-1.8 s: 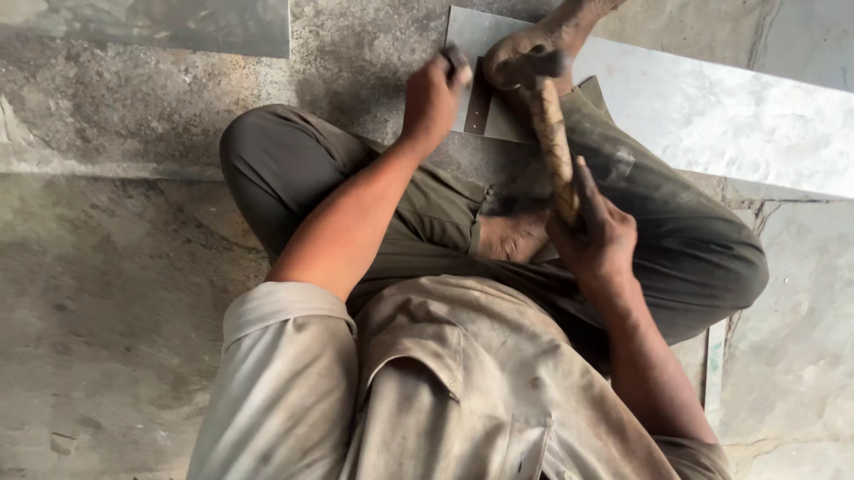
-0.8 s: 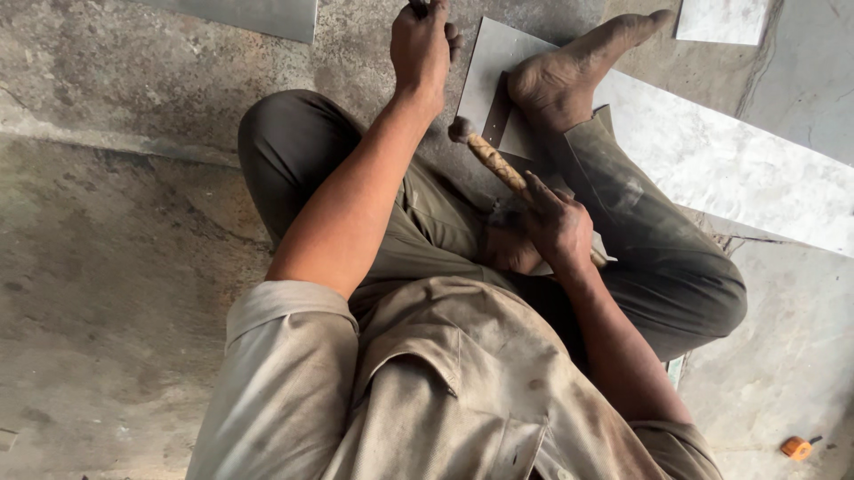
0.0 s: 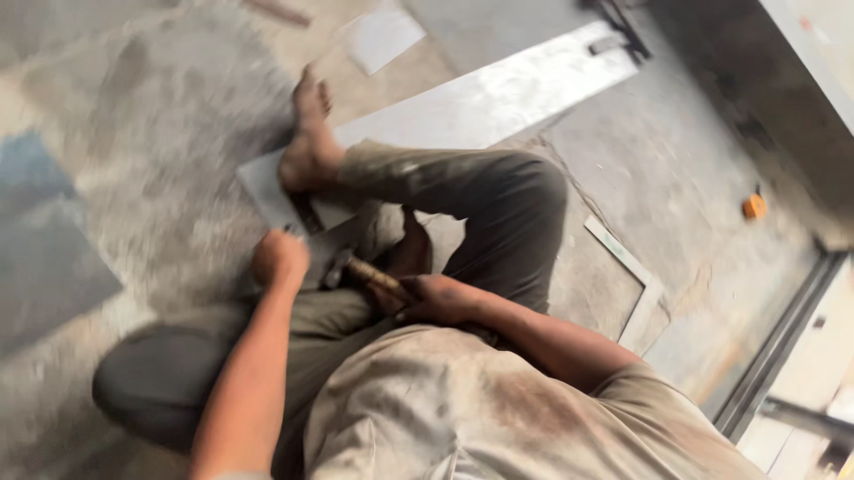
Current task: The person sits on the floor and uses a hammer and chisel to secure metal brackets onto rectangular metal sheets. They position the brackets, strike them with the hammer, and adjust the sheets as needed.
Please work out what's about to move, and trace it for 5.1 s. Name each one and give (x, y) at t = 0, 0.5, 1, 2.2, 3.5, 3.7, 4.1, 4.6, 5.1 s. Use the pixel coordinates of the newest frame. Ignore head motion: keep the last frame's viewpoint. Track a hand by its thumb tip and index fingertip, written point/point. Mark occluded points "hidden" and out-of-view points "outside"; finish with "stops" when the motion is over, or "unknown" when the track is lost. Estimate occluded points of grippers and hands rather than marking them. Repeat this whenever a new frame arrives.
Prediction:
small steel chisel: (290, 233) (268, 239) hidden (260, 201) (81, 325) (59, 343) (21, 371) outside outside
long rectangular metal sheet: (454, 113) (454, 113) (455, 116) (392, 116) (213, 214) (184, 221) (99, 276) (131, 287) (75, 272)
rusty flat bracket with holes: (307, 213) (307, 213) (305, 182) (263, 85) stops
short dark steel block: (607, 44) (607, 44) (607, 44) hidden hidden hidden (367, 138) (329, 66) (329, 66)
left hand: (294, 238)/(284, 246) (296, 229)/(289, 234) (308, 208)/(296, 215) (287, 202)/(281, 210) (99, 318)/(72, 318) (67, 351)/(37, 348) (35, 382)/(23, 381) (89, 314)/(57, 321) outside
right hand: (401, 317)/(402, 291) (391, 314)/(402, 289) (384, 284)/(389, 238) (309, 167)/(322, 132) (333, 210)/(365, 160) (318, 230)/(339, 173) (289, 247)/(295, 208) (343, 143)/(363, 135) (345, 154)/(381, 148)

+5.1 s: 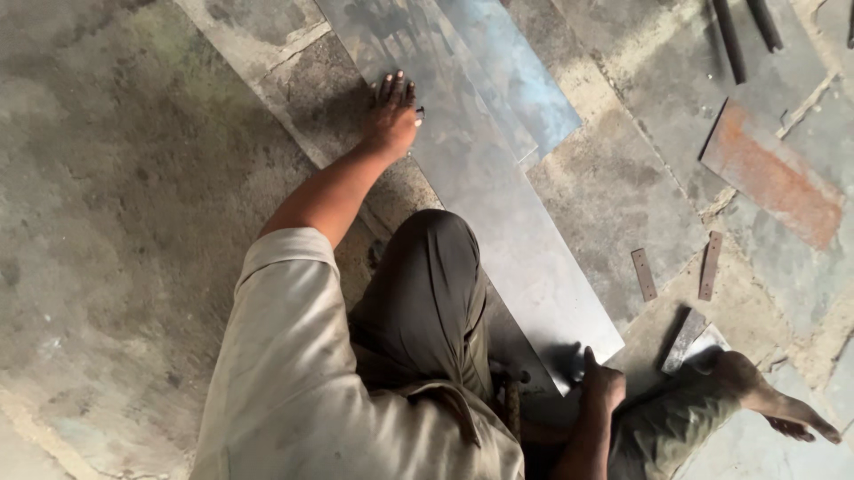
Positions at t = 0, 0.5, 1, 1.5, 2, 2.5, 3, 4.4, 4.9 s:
small steel chisel: (416, 112) (391, 115) (389, 123) (374, 120) (367, 116) (367, 111) (370, 105) stops
long rectangular metal sheet: (460, 153) (441, 143) (434, 126) (430, 137) (421, 134) (414, 108) (369, 34) (356, 3) (321, 20)
left hand: (422, 109)/(415, 73) (382, 113)/(387, 84) (379, 123)/(386, 96) (371, 123)/(375, 87) (369, 120)/(373, 93) (371, 115)/(361, 72) (374, 110)/(365, 68) (369, 101)/(358, 67) (369, 98)/(360, 65)
right hand: (583, 344)/(593, 376) (579, 314)/(595, 343) (582, 342)/(593, 379) (593, 346)/(587, 376) (603, 337)/(602, 358) (585, 260)/(592, 274) (514, 161)/(545, 149) (479, 169)/(488, 173) (460, 185)/(466, 187)

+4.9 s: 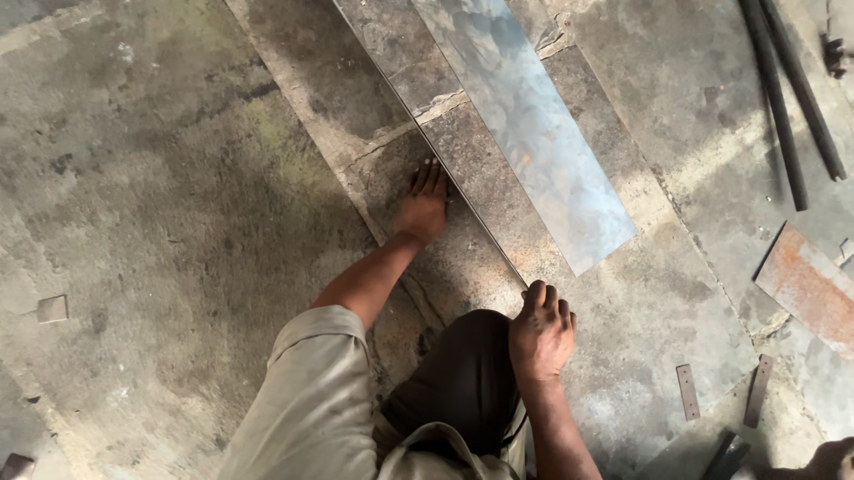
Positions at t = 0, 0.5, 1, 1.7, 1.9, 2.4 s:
small steel chisel: (450, 197) (450, 196) (452, 195) (428, 182) (419, 200) (419, 305)
long rectangular metal sheet: (420, 131) (467, 117) (473, 133) (489, 141) (490, 166) (478, 270)
left hand: (447, 193)/(443, 163) (448, 193)/(444, 163) (449, 196)/(443, 165) (452, 164)/(433, 176) (417, 175)/(434, 175) (434, 310)/(422, 312)
right hand: (528, 294)/(534, 296) (579, 247)/(593, 237) (584, 244)/(576, 261) (595, 271)/(608, 249) (582, 317)/(595, 298) (552, 375)/(580, 344)

